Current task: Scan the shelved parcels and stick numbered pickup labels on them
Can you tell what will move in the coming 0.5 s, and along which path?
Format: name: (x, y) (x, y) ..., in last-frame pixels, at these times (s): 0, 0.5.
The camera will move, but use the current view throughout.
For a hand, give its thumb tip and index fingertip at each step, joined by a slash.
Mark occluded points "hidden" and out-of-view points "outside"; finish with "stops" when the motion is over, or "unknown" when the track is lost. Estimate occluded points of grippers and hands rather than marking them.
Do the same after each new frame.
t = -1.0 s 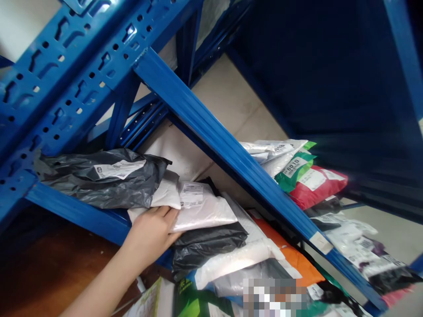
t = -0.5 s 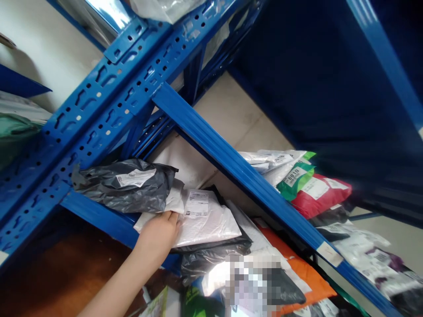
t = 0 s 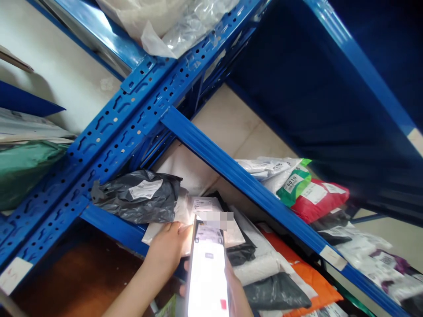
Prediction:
smartphone: (208, 273) (200, 236)
pale pink plastic parcel: (205, 217) (196, 214)
right hand: (217, 250)/(201, 241) (211, 223)/(202, 216)

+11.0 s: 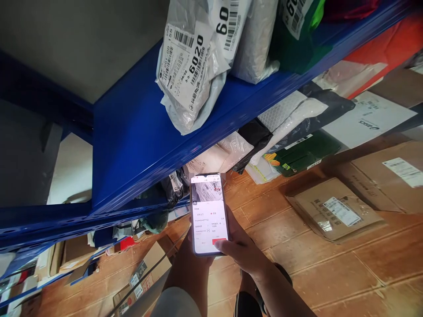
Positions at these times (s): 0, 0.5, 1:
smartphone: (209, 214) (217, 215) (234, 216)
right hand: (215, 243)/(207, 201) (220, 240)/(216, 209) (237, 237)/(239, 202)

